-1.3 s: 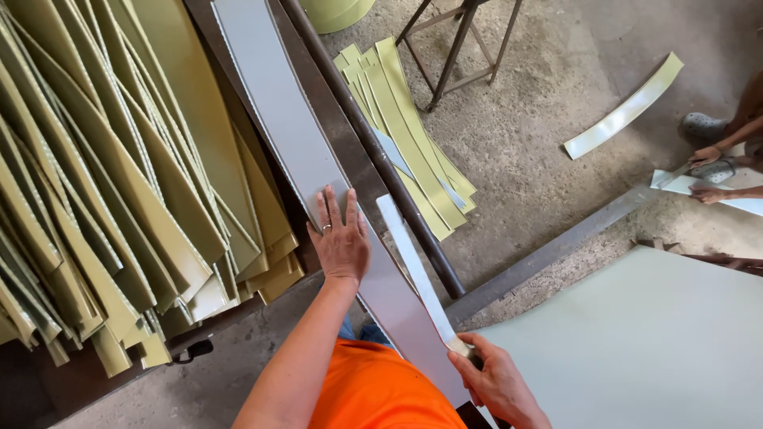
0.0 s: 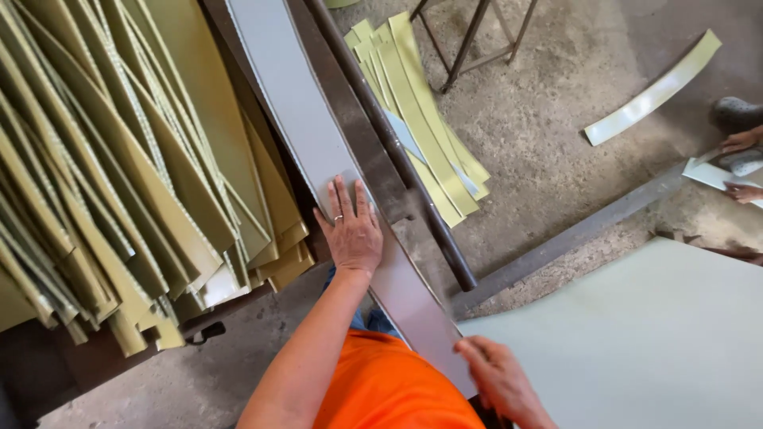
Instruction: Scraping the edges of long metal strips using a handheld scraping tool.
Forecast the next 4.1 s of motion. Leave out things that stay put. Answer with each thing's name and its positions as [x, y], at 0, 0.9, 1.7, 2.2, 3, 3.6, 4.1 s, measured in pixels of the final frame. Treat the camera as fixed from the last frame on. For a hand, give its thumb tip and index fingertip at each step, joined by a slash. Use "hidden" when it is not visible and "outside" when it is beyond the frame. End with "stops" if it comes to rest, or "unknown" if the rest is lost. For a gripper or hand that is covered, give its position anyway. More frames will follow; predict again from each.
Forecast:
long curved grey metal strip: [355, 223] [353, 213] [348, 211] [345, 207] [352, 227] [360, 222] [353, 214]
flat metal scraping tool with dark handle: [446, 304] [488, 288] [497, 245] [408, 277] [409, 264] [450, 234] [436, 223]
left hand: [373, 206]/[360, 177] [372, 206]/[359, 177] [354, 185]/[340, 159] [357, 179]/[347, 149] [354, 180]/[343, 150] [331, 138]/[319, 113] [335, 145]/[323, 118]
right hand: [466, 335]/[459, 341] [480, 311]/[471, 319] [495, 298]/[487, 299] [441, 304]/[443, 322] [427, 289]/[438, 313] [459, 280]/[468, 297] [435, 235]/[441, 263]

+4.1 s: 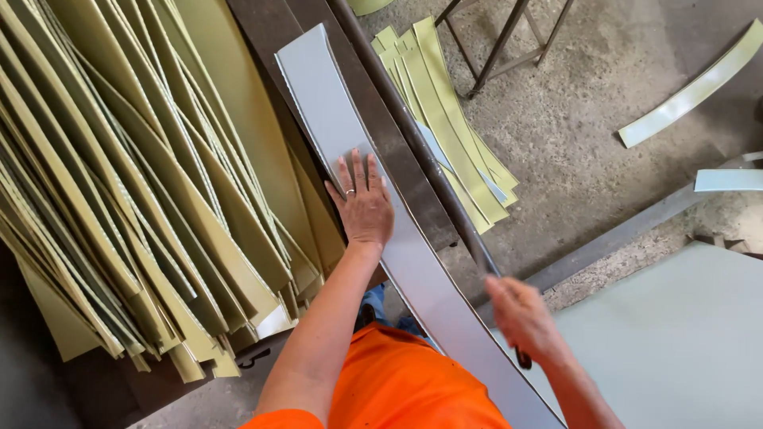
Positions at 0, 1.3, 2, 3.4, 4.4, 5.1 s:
long curved grey metal strip: [402, 253] [431, 301] [430, 292] [443, 292] [440, 289] [435, 283]
flat metal scraping tool with dark handle: [491, 268] [519, 305] [530, 238] [518, 212] [474, 173] [466, 185]
left hand: [382, 183]/[369, 156] [387, 182]/[376, 157] [383, 187]/[375, 159] [366, 147]/[354, 118] stops
right hand: [491, 282]/[497, 310] [507, 351]/[528, 364] [518, 285]/[517, 312] [521, 263]/[518, 281] [485, 214]/[489, 243] [467, 232]/[478, 253]

